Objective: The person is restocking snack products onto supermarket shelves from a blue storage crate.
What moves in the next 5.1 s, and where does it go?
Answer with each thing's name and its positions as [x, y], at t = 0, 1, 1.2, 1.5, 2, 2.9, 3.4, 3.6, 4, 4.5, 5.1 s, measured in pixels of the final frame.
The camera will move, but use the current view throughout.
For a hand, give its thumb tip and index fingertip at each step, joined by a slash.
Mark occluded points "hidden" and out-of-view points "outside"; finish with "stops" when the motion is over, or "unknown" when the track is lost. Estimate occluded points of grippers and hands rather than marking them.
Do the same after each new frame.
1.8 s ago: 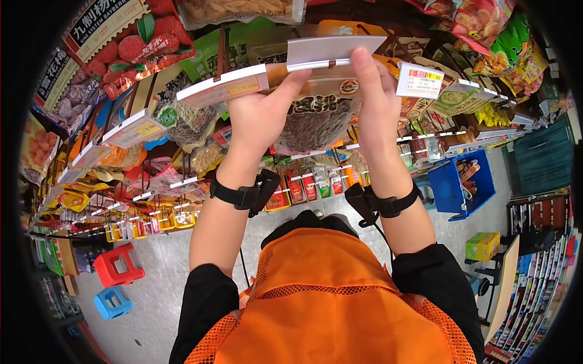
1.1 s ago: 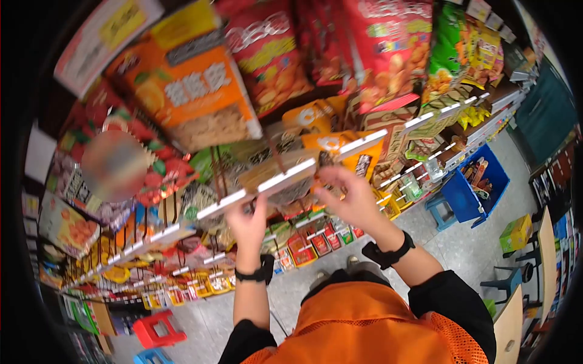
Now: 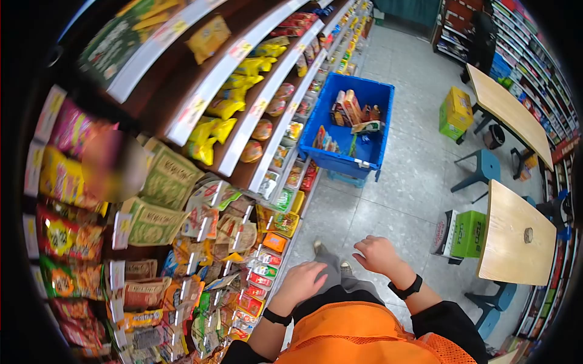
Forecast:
green bag of sunflower seeds: [353, 146] [353, 146] [353, 146] [346, 148] [347, 105] [254, 324] outside outside [170, 362] [157, 361] [148, 358]
left hand: [326, 274]/[325, 264] [300, 178]/[297, 173] [312, 172]/[307, 168] [325, 169]/[318, 166] [330, 155]/[323, 150] [278, 312]/[252, 319] outside outside outside outside/[167, 363] outside/[151, 360]
right hand: [358, 255]/[363, 251] [351, 157]/[344, 151] [352, 156]/[345, 152] [351, 157]/[349, 157] [352, 115]/[351, 115] [256, 318]/[248, 329] [212, 358]/[198, 352] outside [167, 360]/[166, 357] [156, 362]/[152, 358] [147, 359]/[140, 351]

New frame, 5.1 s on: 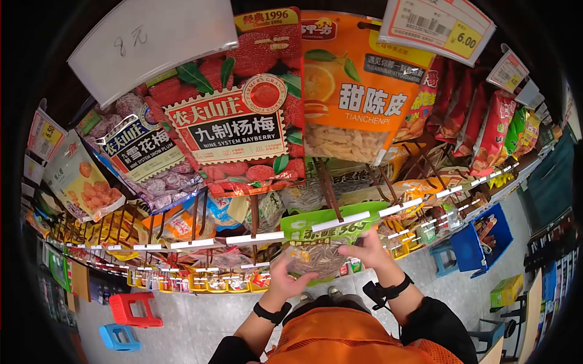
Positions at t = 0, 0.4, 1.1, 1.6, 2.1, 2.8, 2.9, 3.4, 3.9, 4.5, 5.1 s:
green bag of sunflower seeds: [326, 246] [324, 238] [314, 214] [323, 216] stops
blue and clear bag of seeds: [475, 242] [475, 242] [475, 242] [475, 242] [475, 242] [475, 242] [475, 242] [475, 242] [474, 243] [506, 229] [496, 271]
left hand: [317, 271]/[305, 249] [319, 269]/[308, 250] [309, 239]/[294, 226] [371, 286]/[376, 279] [464, 310]/[466, 303] [492, 276]/[492, 272] [497, 267]/[496, 264] [492, 248]/[491, 244] [499, 256]/[496, 253] [502, 251]/[500, 246] [489, 289]/[485, 280]
right hand: [338, 248]/[338, 228] [337, 246]/[334, 226] [343, 226]/[344, 223] [390, 287]/[389, 268] [474, 310]/[476, 302] [497, 282]/[498, 279] [501, 273]/[502, 270] [485, 251]/[483, 244] [476, 248]/[474, 244] [508, 232]/[508, 232] [508, 253]/[507, 254]

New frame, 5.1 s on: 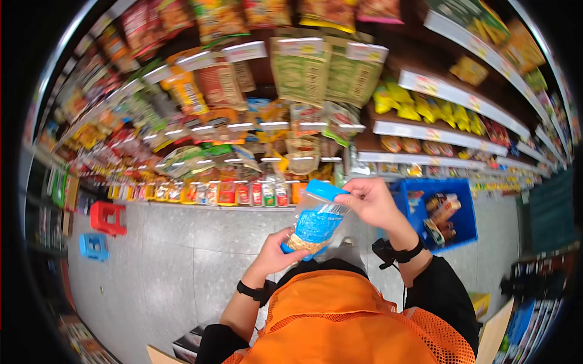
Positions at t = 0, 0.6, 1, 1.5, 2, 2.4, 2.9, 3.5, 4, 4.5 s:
blue and clear bag of seeds: [315, 221] [173, 234] [126, 186] [117, 152] [111, 132] [116, 131] [113, 127] [119, 118] [119, 113] [119, 113]
left hand: [307, 251]/[305, 232] [158, 253]/[190, 244] [133, 208]/[143, 201] [119, 168]/[118, 165] [110, 147]/[109, 141] [117, 145]/[116, 139] [115, 140]/[114, 133] [118, 133]/[118, 129] [119, 144]/[118, 140] [153, 190]/[157, 185]
right hand: [337, 196]/[339, 197] [176, 250]/[156, 228] [125, 186]/[125, 176] [119, 154]/[122, 149] [111, 140]/[114, 132] [112, 137]/[116, 129] [110, 133]/[113, 124] [117, 128]/[120, 120] [125, 134]/[130, 129] [170, 190]/[174, 187]

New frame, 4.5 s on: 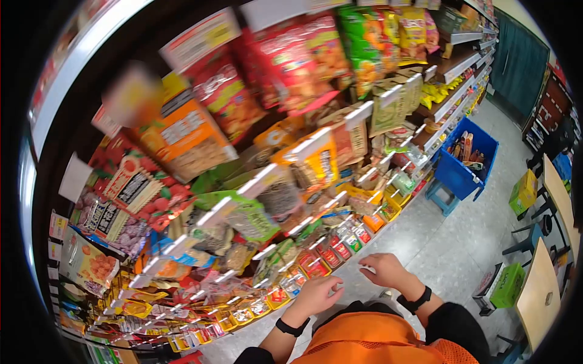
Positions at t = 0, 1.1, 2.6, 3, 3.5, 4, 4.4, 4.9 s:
cream and green peanut packet: hidden [479, 139] [467, 157] [481, 122] [463, 172] [438, 207] [430, 201] [426, 169]
left hand: [342, 289]/[340, 282] [482, 198]/[481, 193] [483, 159]/[478, 157] [480, 149]/[473, 142] [462, 188]/[456, 182] [443, 215]/[434, 210] [434, 214]/[427, 210] [427, 178]/[424, 179]
right hand: [363, 270]/[363, 264] [496, 203]/[496, 202] [465, 159]/[464, 162] [485, 126]/[486, 126] [466, 155]/[465, 153] [451, 198]/[443, 194] [445, 200]/[436, 200] [433, 172]/[427, 174]

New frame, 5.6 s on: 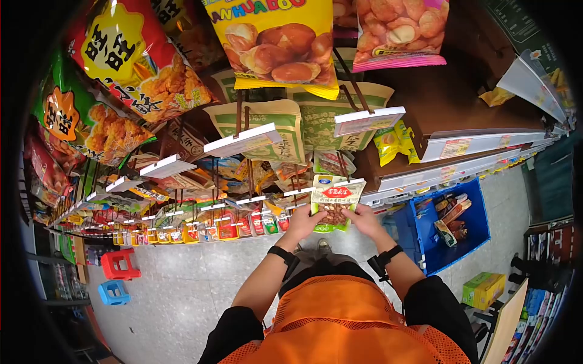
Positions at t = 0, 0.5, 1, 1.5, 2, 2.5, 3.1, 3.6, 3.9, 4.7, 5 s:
cream and green peanut packet: [334, 203] [336, 197] [335, 186] [332, 166] stops
cream and orange peanut packet: [424, 221] [424, 221] [424, 221] [424, 221] [424, 221] [423, 218] [421, 219] [432, 227] [459, 219] [311, 252] [297, 237]
left hand: [324, 213]/[323, 208] [327, 206]/[325, 199] [322, 197]/[318, 194] [304, 229]/[304, 226] [354, 251]/[354, 247] [376, 256]/[374, 252] [375, 254]/[374, 250] [377, 251]/[378, 248] [418, 238]/[419, 226] [309, 260]/[309, 247] [286, 248]/[287, 241]
right hand: [343, 211]/[342, 207] [347, 200]/[345, 199] [345, 196]/[352, 203] [345, 238]/[350, 234] [410, 230]/[410, 229] [421, 225]/[422, 219] [419, 226]/[421, 219] [437, 226]/[437, 225] [466, 226]/[466, 229] [330, 251]/[331, 239] [308, 248]/[306, 244]

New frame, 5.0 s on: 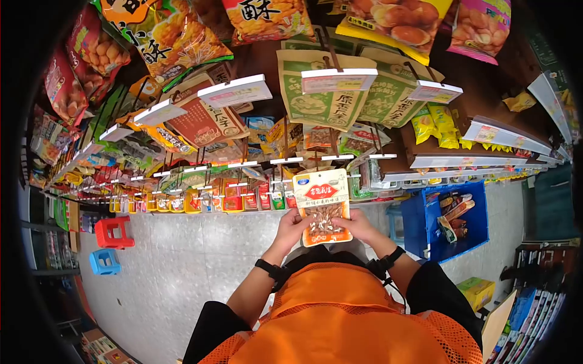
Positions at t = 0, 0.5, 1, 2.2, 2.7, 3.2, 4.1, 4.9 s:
cream and orange peanut packet: [323, 207] [330, 184] [328, 177] [330, 179] [328, 177] [331, 178] [324, 159] hidden
left hand: [312, 217]/[312, 210] [315, 192]/[314, 184] [315, 182]/[315, 176] [317, 184]/[315, 182] [315, 183]/[313, 180] [316, 184]/[314, 180] [310, 173]/[306, 168] [402, 236]/[397, 229]
right hand: [333, 219]/[330, 215] [335, 197]/[333, 191] [335, 185]/[333, 181] [337, 186]/[336, 183] [345, 158]/[344, 162] [345, 160]/[344, 162] [355, 186]/[359, 185] [435, 215]/[434, 211]

